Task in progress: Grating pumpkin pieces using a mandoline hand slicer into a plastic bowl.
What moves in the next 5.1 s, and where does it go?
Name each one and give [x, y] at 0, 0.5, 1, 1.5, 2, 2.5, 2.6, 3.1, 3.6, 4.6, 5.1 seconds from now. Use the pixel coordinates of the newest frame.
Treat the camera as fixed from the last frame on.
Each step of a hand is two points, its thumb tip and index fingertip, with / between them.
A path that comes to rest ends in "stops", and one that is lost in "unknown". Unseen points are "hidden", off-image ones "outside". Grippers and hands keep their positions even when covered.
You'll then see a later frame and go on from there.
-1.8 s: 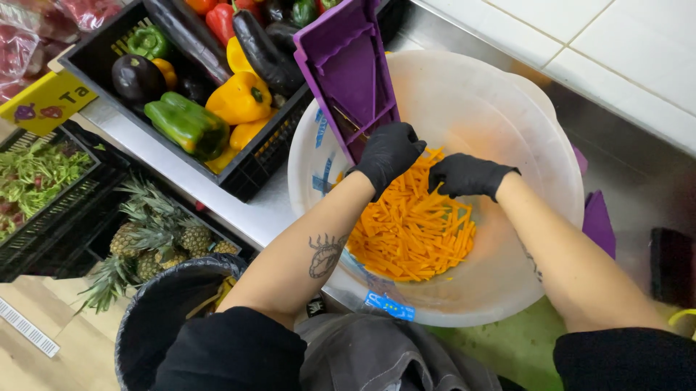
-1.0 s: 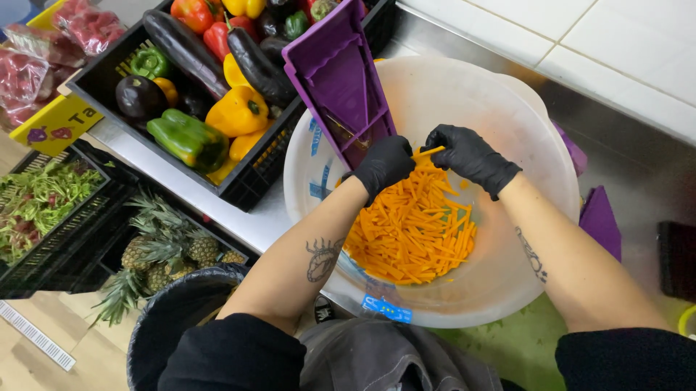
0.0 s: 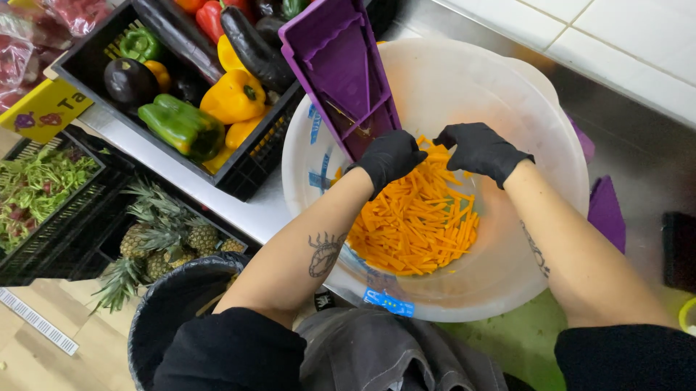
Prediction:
pile of julienned pumpkin: [415, 217] [412, 227] [406, 219] [412, 223] [413, 223] [408, 220] [407, 219] [411, 223] [417, 223] [417, 223] [413, 200]
small pumpkin piece: hidden hidden hidden hidden hidden hidden hidden [418, 200] [421, 151] [423, 142] hidden
left hand: [426, 157]/[410, 163] [433, 142]/[414, 140] [424, 140]/[407, 135] [426, 139]/[409, 135] [425, 142]/[409, 137] [423, 144]/[408, 139] [422, 142]/[408, 137] [421, 144]/[409, 138] [416, 159]/[409, 153] [423, 145]/[414, 143] [418, 128]/[406, 125]
right hand: [449, 166]/[437, 141] [432, 221]/[414, 207] [449, 267]/[446, 262] [411, 199]/[421, 192] [427, 205]/[406, 186] [433, 254]/[443, 244] [427, 260]/[438, 249] [433, 218]/[441, 213] [422, 171]/[423, 163] [425, 176]/[420, 166] [356, 214]/[359, 211]

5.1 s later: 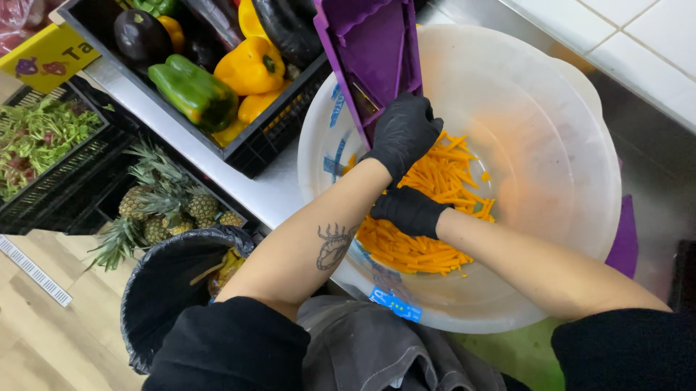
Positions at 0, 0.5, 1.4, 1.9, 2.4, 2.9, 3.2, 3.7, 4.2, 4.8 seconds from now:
pile of julienned pumpkin: [426, 198] [426, 218] stops
partly cut pumpkin slice: hidden [417, 162] [450, 142] [458, 138] [457, 136] [450, 135] [452, 141] [453, 141] [471, 118] [470, 113]
left hand: [440, 122]/[428, 117] [438, 109]/[425, 109] [458, 133]/[448, 134] [461, 121]/[463, 127] [463, 123]/[457, 122] [459, 117]/[457, 123] [459, 126]/[457, 129] [460, 118]/[464, 128] [465, 127]/[460, 136] [466, 122]/[464, 133]
right hand: [366, 205]/[368, 202] [420, 169]/[412, 159] [470, 145]/[465, 130] [475, 138]/[463, 119] [474, 135]/[467, 122] [468, 144]/[459, 134] [467, 138]/[466, 130] [474, 136]/[469, 121] [482, 121]/[477, 118] [486, 114]/[477, 109]

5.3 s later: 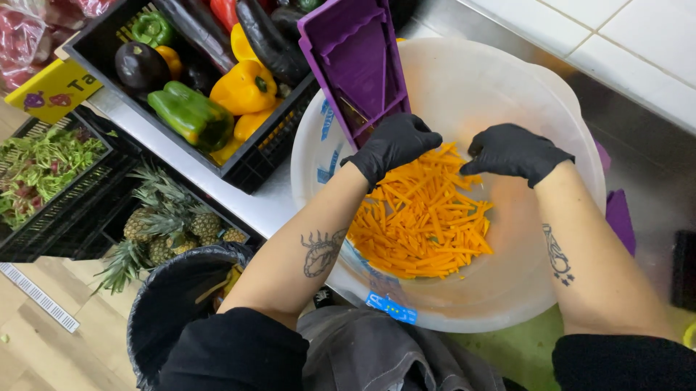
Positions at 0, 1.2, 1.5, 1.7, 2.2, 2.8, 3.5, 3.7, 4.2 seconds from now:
left hand: [438, 141]/[426, 142] [430, 117]/[420, 115] [441, 119]/[427, 122] [445, 134]/[440, 133] [448, 134]/[454, 124] [444, 132]/[445, 127] [439, 129]/[437, 123] [440, 130]/[437, 121] [440, 138]/[434, 124]
right hand: [468, 173]/[473, 155] [382, 214]/[385, 204] [436, 170]/[447, 171] [446, 163]/[456, 160] [465, 146]/[458, 150] [454, 147]/[455, 148] [448, 141]/[445, 142] [447, 145]/[445, 142] [447, 149]/[448, 149]

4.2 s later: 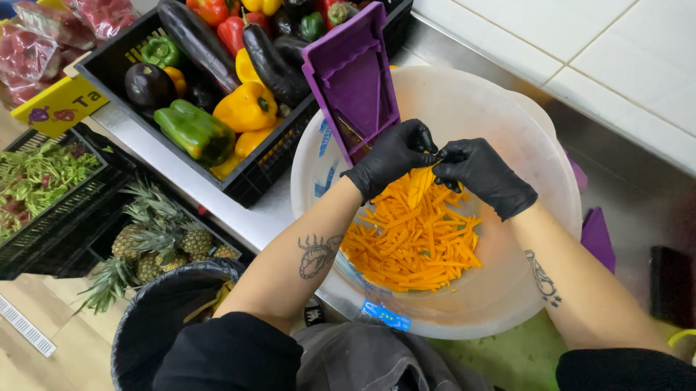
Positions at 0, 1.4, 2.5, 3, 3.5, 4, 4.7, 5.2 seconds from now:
wide fringed pumpkin slice: [421, 182] [425, 181] [429, 173] [424, 179] [427, 166] hidden hidden hidden
left hand: [433, 160]/[427, 147] [436, 151]/[427, 139] [438, 147]/[436, 149] [442, 156]/[426, 157] [437, 145]/[420, 148] [433, 135]/[416, 143] [429, 144]/[429, 140] [425, 151]/[426, 150]
right hand: [440, 171]/[440, 170] [442, 167]/[433, 164] [446, 166]/[436, 165] [429, 181]/[421, 168] [439, 168]/[440, 149] [438, 182]/[436, 166] [433, 171]/[431, 169] [445, 175]/[442, 164]

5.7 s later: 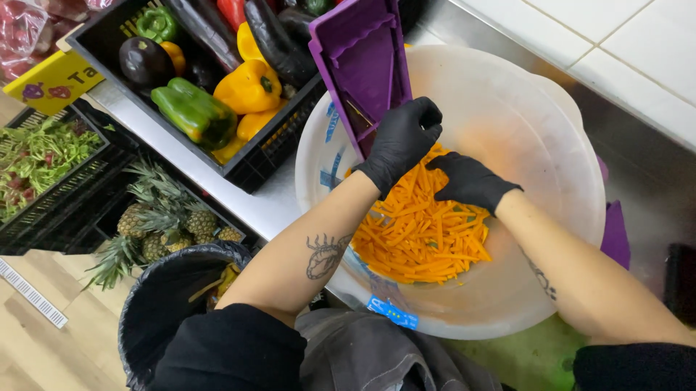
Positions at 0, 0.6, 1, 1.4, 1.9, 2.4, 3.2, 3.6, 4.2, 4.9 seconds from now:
short pumpkin piece: hidden hidden hidden hidden [415, 188] [441, 132] [441, 131] [440, 129] [441, 141] hidden
left hand: [438, 127]/[435, 117] [439, 129]/[434, 121] [438, 125]/[434, 118] [438, 125]/[434, 119] [435, 124]/[431, 111] [438, 138]/[433, 130] [440, 135]/[434, 130] [439, 136]/[434, 128] [434, 133]/[428, 130] [424, 126]/[422, 122]
right hand: [436, 198]/[430, 167] [414, 218]/[397, 214] [423, 207]/[426, 185] [418, 198]/[405, 192] [418, 196]/[418, 184] [446, 141]/[446, 139] [446, 146]/[444, 142] [443, 143]/[445, 146] [450, 143]/[450, 151] [383, 238]/[378, 222]

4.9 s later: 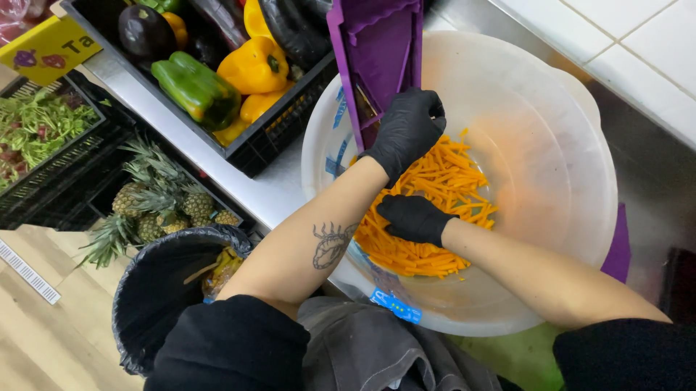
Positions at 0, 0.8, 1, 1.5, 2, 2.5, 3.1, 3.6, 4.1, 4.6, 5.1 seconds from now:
pile of julienned pumpkin: [426, 209] [428, 218] [428, 218] [430, 206] [430, 207] [428, 223] [429, 216] stops
partly cut pumpkin slice: hidden hidden hidden hidden hidden [403, 184] [454, 135] [457, 131] [461, 125] [454, 116] [461, 129]
left hand: [438, 116]/[436, 112] [444, 142]/[437, 133] [441, 144]/[433, 136] [437, 125]/[429, 120] [442, 126]/[433, 121] [441, 127]/[432, 119] [446, 143]/[442, 136] [454, 126]/[455, 133] [456, 128]/[454, 136] [456, 122]/[454, 118] [452, 140]/[447, 133]
right hand: [389, 230]/[384, 214] [449, 149]/[446, 150] [451, 153]/[453, 152] [395, 239]/[380, 204] [394, 229]/[385, 206] [411, 193]/[403, 185] [468, 140]/[463, 129] [478, 135]/[473, 112] [481, 135]/[479, 108] [473, 128]/[480, 92] [468, 154]/[464, 133]

